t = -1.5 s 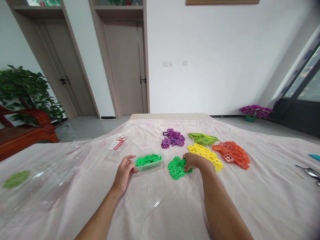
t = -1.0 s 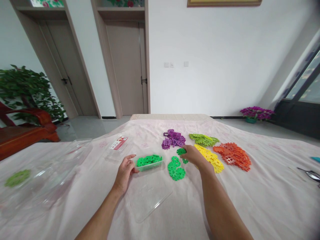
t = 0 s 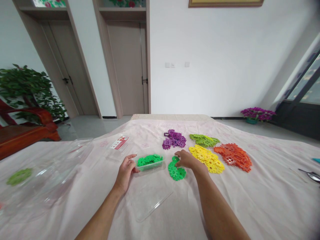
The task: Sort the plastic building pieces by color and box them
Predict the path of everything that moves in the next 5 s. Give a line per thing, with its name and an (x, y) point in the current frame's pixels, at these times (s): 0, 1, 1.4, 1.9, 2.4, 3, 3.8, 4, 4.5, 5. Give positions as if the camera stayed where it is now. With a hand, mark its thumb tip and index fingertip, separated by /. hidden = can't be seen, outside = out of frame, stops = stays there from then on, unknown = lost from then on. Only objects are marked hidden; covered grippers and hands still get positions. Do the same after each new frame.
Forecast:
handful of green pieces: hidden (177, 163) (178, 158) (158, 156) hidden hidden hidden hidden hidden hidden
handful of green pieces: hidden hidden (171, 169) (171, 169) (172, 169) (172, 162) hidden hidden hidden hidden
handful of green pieces: hidden hidden (180, 175) (180, 175) (180, 175) (180, 175) (179, 175) (178, 175) (177, 162) hidden
right hand: (178, 166)/(175, 157) (176, 164)/(177, 161) (178, 157)/(180, 157) (168, 148)/(168, 145) (175, 178)/(170, 164) (174, 164)/(174, 161) (181, 178)/(179, 168) (181, 182)/(178, 171) (179, 164)/(179, 161) (164, 151)/(164, 148)

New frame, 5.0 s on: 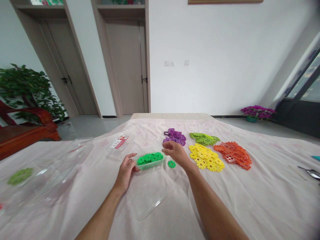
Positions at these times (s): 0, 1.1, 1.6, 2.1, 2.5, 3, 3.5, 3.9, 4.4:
plain clear plastic lid: (151, 195) (151, 195) (151, 195) (151, 195) (151, 195) (147, 198) (146, 182) (159, 140) (148, 157)
few green snowflake pieces: (171, 164) (171, 164) (171, 161) (172, 154) (153, 152) hidden hidden hidden hidden
left hand: (136, 161)/(136, 155) (137, 160)/(136, 155) (136, 161)/(136, 155) (136, 161)/(136, 155) (136, 160)/(135, 154) (136, 160)/(135, 153) (136, 158)/(131, 151) (139, 159)/(135, 152) (133, 157)/(134, 153)
right hand: (164, 150)/(164, 147) (172, 165)/(172, 157) (173, 165)/(169, 159) (176, 155)/(173, 155) (167, 147)/(164, 142) (155, 206)/(141, 182) (154, 174)/(154, 173) (168, 139)/(165, 136) (152, 154)/(151, 150)

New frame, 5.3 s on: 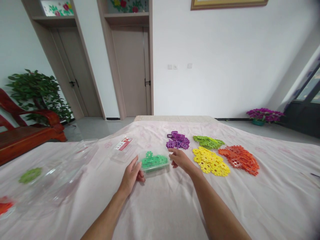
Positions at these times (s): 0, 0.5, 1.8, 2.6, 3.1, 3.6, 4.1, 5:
clear plastic box: (155, 165) (155, 165) (157, 163) (155, 143) (153, 138) stops
plain clear plastic lid: (154, 160) (155, 159) (156, 158) (156, 140) (153, 135) stops
clear plastic box: (122, 153) (122, 153) (122, 153) (122, 153) (122, 153) (123, 153) (155, 166) (158, 162)
clear lid with red and white label: (122, 147) (122, 147) (122, 147) (122, 147) (122, 147) (124, 145) (154, 155) (130, 156)
left hand: (142, 162)/(138, 156) (143, 163)/(138, 158) (143, 160)/(143, 160) (148, 141)/(152, 143) (155, 143)/(151, 139) (131, 152)/(124, 143) (155, 163)/(151, 152) (123, 156)/(122, 155)
right hand: (171, 157)/(166, 152) (170, 155)/(166, 148) (170, 146)/(165, 152) (172, 149)/(170, 148) (170, 150)/(170, 148) (169, 155)/(168, 152) (175, 151)/(172, 151) (174, 161)/(171, 157)

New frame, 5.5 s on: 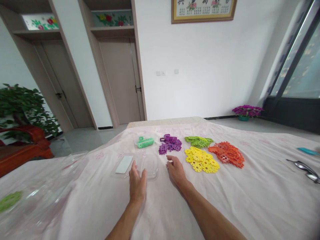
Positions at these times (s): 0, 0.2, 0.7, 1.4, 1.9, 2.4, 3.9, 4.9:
clear plastic box: (150, 167) (150, 167) (155, 174) (162, 172) (164, 168) stops
handful of yellow pieces: hidden hidden hidden (200, 158) (198, 156) (165, 169) (165, 169) hidden
left hand: (142, 169)/(135, 161) (142, 172)/(139, 162) (157, 180)/(158, 173) (156, 177)/(150, 162) (157, 175)/(156, 165) (156, 175)/(156, 164) stops
right hand: (170, 164)/(167, 157) (171, 163)/(168, 156) (171, 163)/(168, 156) (198, 156)/(201, 154) (193, 152)/(194, 152) (180, 154)/(179, 152) (175, 155)/(175, 153) (207, 156)/(206, 150)

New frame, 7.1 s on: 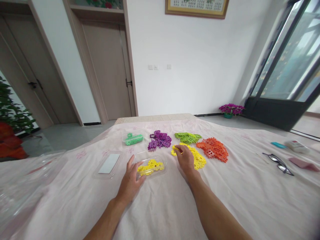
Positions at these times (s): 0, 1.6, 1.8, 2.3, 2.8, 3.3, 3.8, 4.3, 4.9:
handful of yellow pieces: hidden hidden (186, 154) (187, 152) (173, 148) (157, 162) hidden hidden hidden

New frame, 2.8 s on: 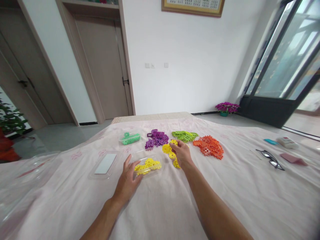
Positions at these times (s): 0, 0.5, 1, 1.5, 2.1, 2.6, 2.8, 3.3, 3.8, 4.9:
handful of yellow pieces: (170, 147) (154, 161) hidden hidden hidden hidden hidden hidden hidden hidden
handful of yellow pieces: hidden hidden hidden hidden (178, 164) (179, 164) (178, 162) (156, 159) hidden hidden
handful of yellow pieces: hidden hidden hidden hidden hidden hidden hidden hidden (179, 161) (161, 150)
right hand: (170, 143)/(172, 142) (173, 148)/(171, 145) (175, 154)/(177, 152) (173, 148)/(174, 148) (175, 157)/(174, 152) (182, 166)/(178, 160) (180, 163)/(179, 159) (164, 152)/(163, 148) (180, 163)/(185, 157) (161, 150)/(162, 148)

